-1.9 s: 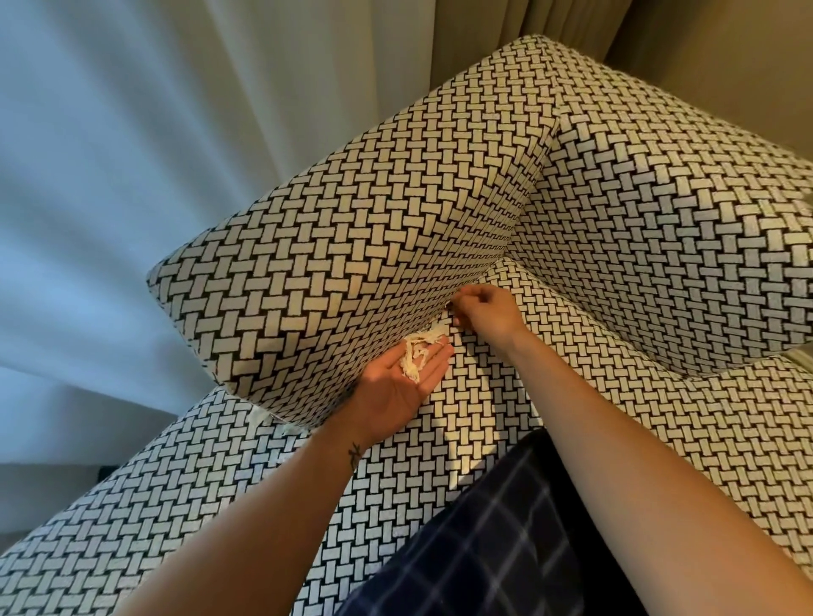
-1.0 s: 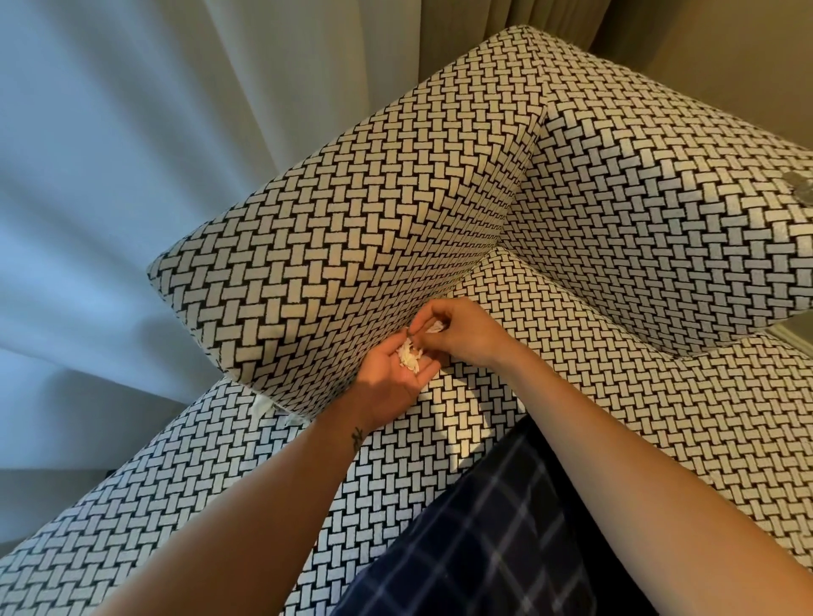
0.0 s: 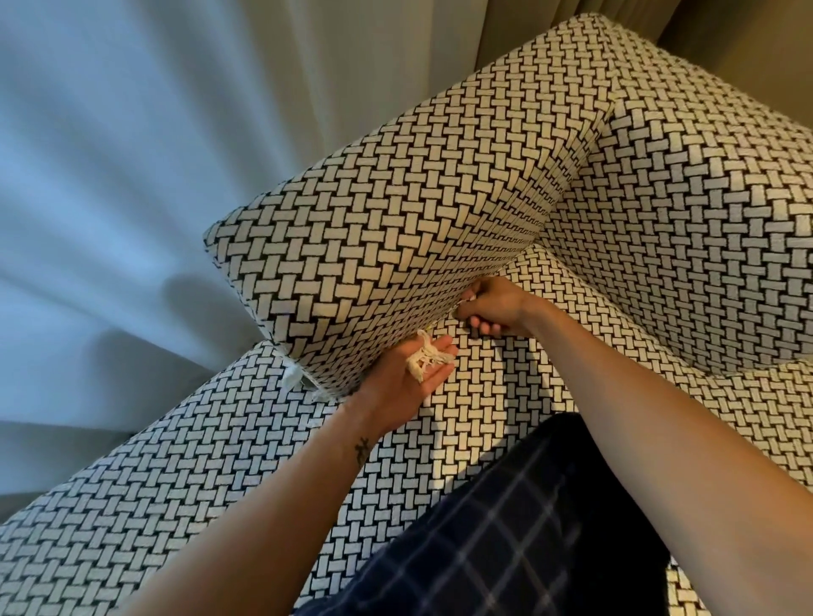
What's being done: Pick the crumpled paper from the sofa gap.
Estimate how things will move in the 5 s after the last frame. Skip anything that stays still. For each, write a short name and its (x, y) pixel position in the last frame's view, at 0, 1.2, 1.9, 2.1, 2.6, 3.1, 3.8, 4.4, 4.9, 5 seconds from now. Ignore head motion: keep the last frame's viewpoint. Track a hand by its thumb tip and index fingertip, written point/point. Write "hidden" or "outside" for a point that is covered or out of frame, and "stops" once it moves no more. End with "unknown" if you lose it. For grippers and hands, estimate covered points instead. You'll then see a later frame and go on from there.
crumpled paper scraps: (427, 358) (427, 360) (426, 363) (425, 362) (418, 366) (419, 368) (404, 385) stops
left hand: (425, 345)/(437, 340) (433, 340)/(444, 342) (423, 347)/(444, 346) (419, 345)/(439, 343) (411, 352)/(435, 352) (413, 355)/(440, 353) (403, 366)/(428, 363) (400, 375)/(416, 365) (398, 369)/(418, 357) (400, 369)/(418, 358)
right hand: (461, 319)/(465, 309) (441, 322)/(453, 322) (427, 329)/(435, 343) (427, 332)/(440, 338) (427, 334)/(434, 347) (439, 329)/(441, 335) (417, 388)/(419, 377) (436, 339)/(434, 324) (412, 351)/(428, 351) (409, 348)/(425, 358)

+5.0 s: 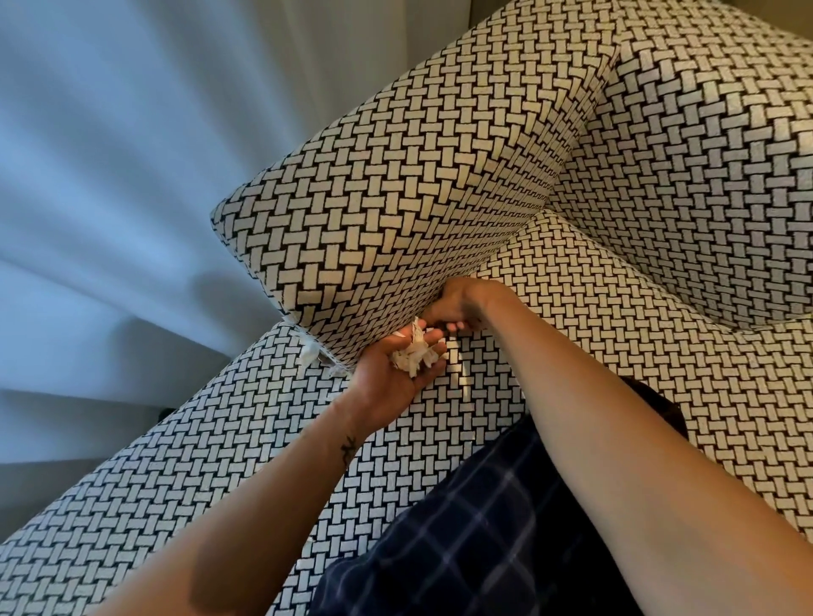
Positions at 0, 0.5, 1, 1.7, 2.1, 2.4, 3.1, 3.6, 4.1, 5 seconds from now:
crumpled paper scraps: (414, 353) (414, 353) (417, 349) (427, 347) (430, 348) (425, 351) (417, 357) (410, 359) (417, 352) (656, 235)
left hand: (413, 340)/(431, 328) (411, 343)/(431, 332) (412, 343)/(435, 335) (414, 322)/(443, 338) (428, 343)/(433, 342) (411, 348)/(420, 348) (399, 360)/(412, 357) (392, 368)/(411, 360) (410, 353)/(427, 352) (713, 245)/(697, 224)
right hand: (421, 320)/(438, 330) (433, 309)/(429, 318) (440, 307)/(434, 314) (435, 332)/(439, 335) (441, 328)/(447, 331) (445, 322)/(435, 326) (419, 342)/(423, 311) (408, 335)/(410, 328) (426, 320)/(434, 320) outside/(809, 232)

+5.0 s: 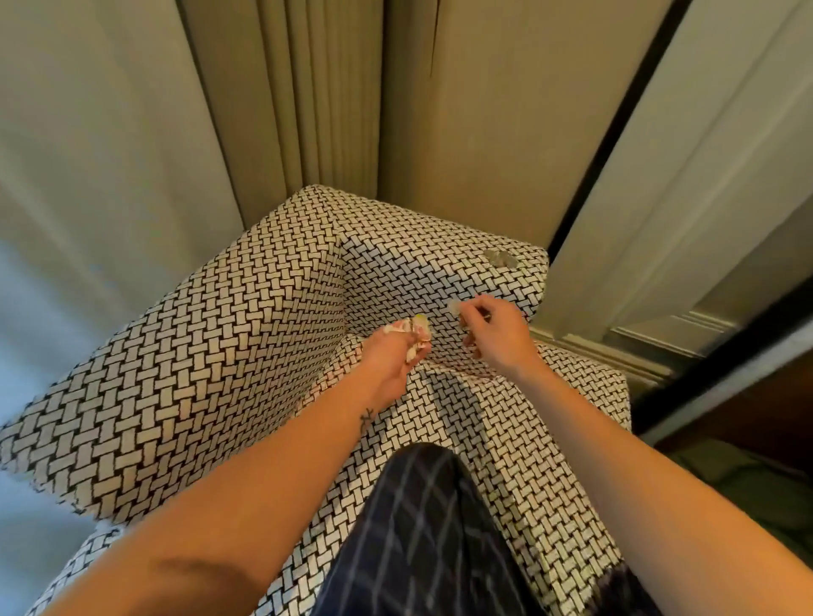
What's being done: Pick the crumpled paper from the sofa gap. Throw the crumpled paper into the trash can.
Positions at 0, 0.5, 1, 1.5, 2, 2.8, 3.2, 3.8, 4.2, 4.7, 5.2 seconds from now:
crumpled paper scraps: (414, 334) (467, 286) (476, 273) (497, 287) (592, 376) (634, 520) (634, 520) hidden hidden hidden hidden
small silver coin: (455, 307) (501, 262) (504, 254) (504, 259) (504, 259) (504, 259) (504, 259) (504, 259) (504, 259) hidden hidden
left hand: (421, 337)/(414, 326) (486, 284)/(482, 278) (493, 268)/(480, 264) (520, 284)/(523, 282) (620, 360)/(634, 374) (681, 473)/(672, 474) (630, 424)/(630, 431) (363, 390)/(384, 393) (238, 512)/(279, 507) (221, 521)/(277, 520) (219, 518)/(280, 527)
right hand: (462, 307)/(458, 318) (510, 254)/(504, 269) (507, 250)/(515, 271) (526, 260)/(515, 265) (632, 385)/(630, 370) (685, 498)/(677, 490) (643, 427)/(631, 425) (376, 405)/(365, 397) (263, 479)/(261, 467) (236, 499)/(254, 482) (240, 497)/(256, 487)

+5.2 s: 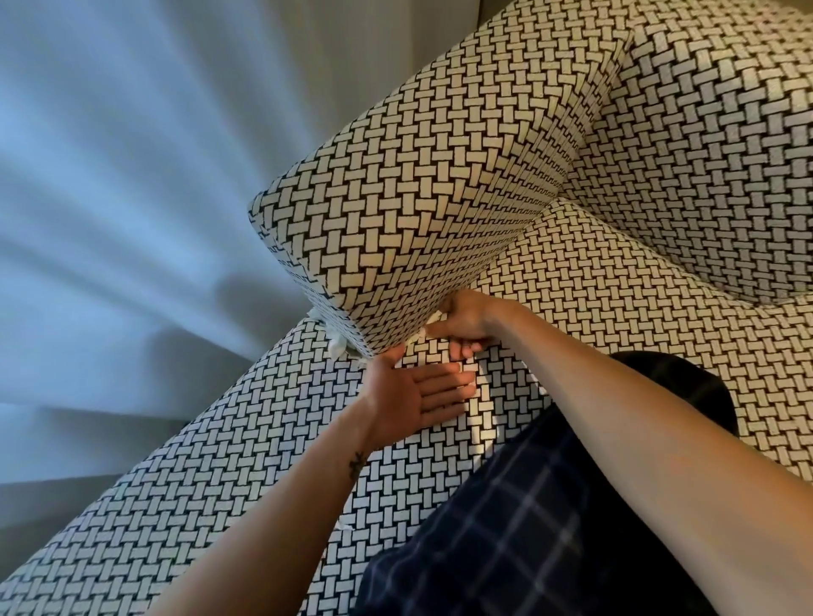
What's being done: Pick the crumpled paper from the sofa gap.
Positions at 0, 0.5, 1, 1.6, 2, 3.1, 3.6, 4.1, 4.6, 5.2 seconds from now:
crumpled white tissue paper: (426, 328) (429, 323) (428, 331) (426, 366) (432, 376) (431, 381) (398, 380) stops
left hand: (409, 346)/(460, 375) (407, 347)/(463, 374) (402, 349)/(458, 372) (414, 344)/(452, 373) (434, 363)/(451, 372) (431, 373)/(437, 375) (400, 369)/(405, 370) (396, 362)/(401, 364) stops
right hand: (425, 334)/(436, 330) (421, 327)/(429, 334) (431, 338)/(434, 342) (429, 378)/(446, 385) (431, 382)/(443, 382) (418, 347)/(424, 328) (402, 362)/(417, 369) (412, 340)/(422, 356) (407, 348)/(421, 359) (400, 356)/(408, 352)

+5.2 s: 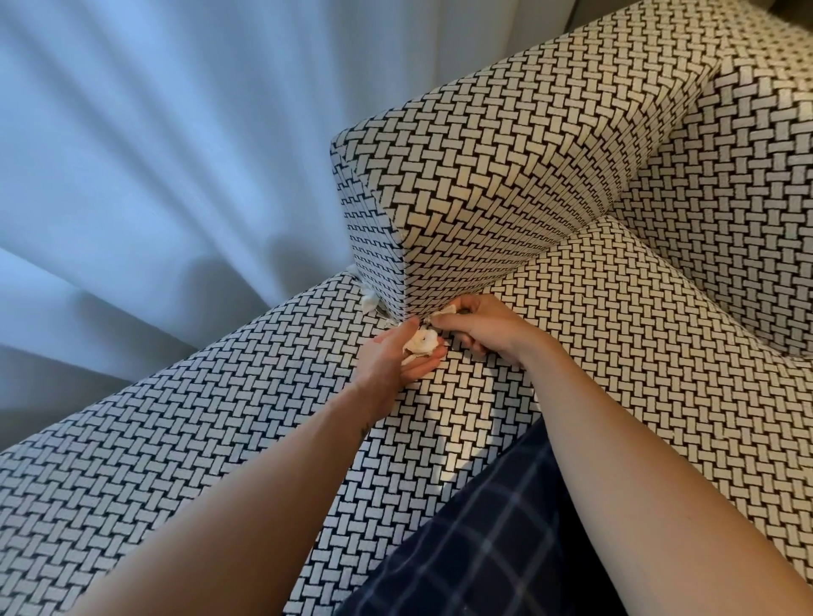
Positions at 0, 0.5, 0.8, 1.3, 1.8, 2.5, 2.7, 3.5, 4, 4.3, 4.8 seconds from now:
left hand: (420, 323)/(429, 335) (412, 327)/(426, 335) (409, 327)/(427, 336) (403, 332)/(425, 339) (410, 334)/(425, 341) (408, 329)/(427, 343) stops
right hand: (430, 321)/(437, 322) (419, 339)/(419, 322) (436, 329)/(439, 317) (424, 336)/(420, 338) (462, 313)/(454, 309) (416, 328)/(437, 343) (416, 323)/(435, 332) (409, 332)/(427, 342) (420, 324)/(426, 341) (410, 330)/(426, 346) (416, 328)/(415, 338)

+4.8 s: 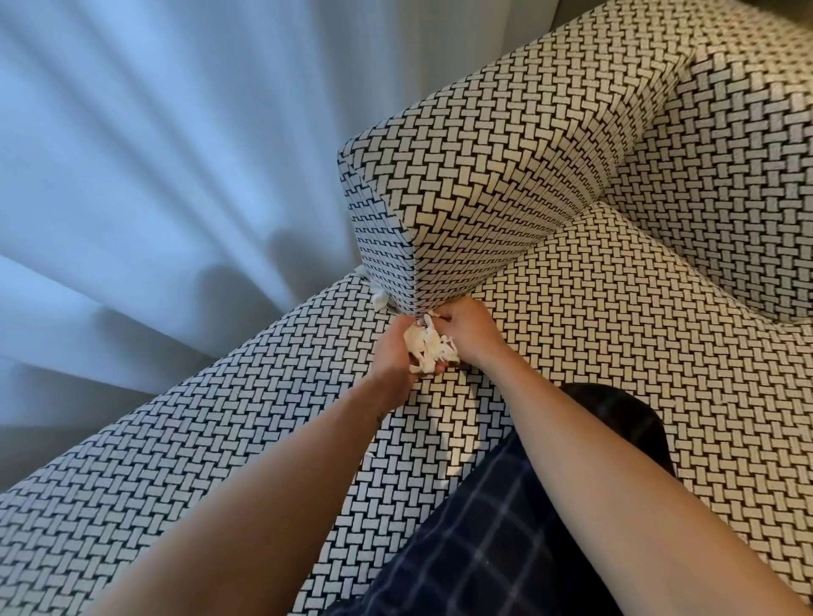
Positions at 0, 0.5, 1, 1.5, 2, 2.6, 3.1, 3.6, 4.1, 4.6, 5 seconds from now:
crumpled white tissue paper: (428, 345) (430, 346) (428, 351) (419, 359) (409, 376) (416, 367) (412, 376) (424, 375) (422, 367) (464, 338) (467, 342)
left hand: (417, 320)/(440, 333) (417, 323)/(438, 336) (415, 327)/(433, 337) (424, 347)/(435, 338) (405, 372)/(418, 361) (411, 365)/(419, 353) (410, 360)/(425, 358) (420, 367)/(431, 363) (412, 358)/(426, 352) (453, 324)/(489, 328) (478, 351)/(482, 338)
right hand: (426, 321)/(426, 331) (439, 310)/(438, 317) (455, 299)/(455, 323) (419, 352)/(428, 337) (398, 318)/(422, 339) (417, 333)/(418, 338) (414, 359)/(421, 344) (406, 345)/(409, 349) (423, 330)/(420, 336) (472, 334)/(470, 315) (472, 341)/(473, 320)

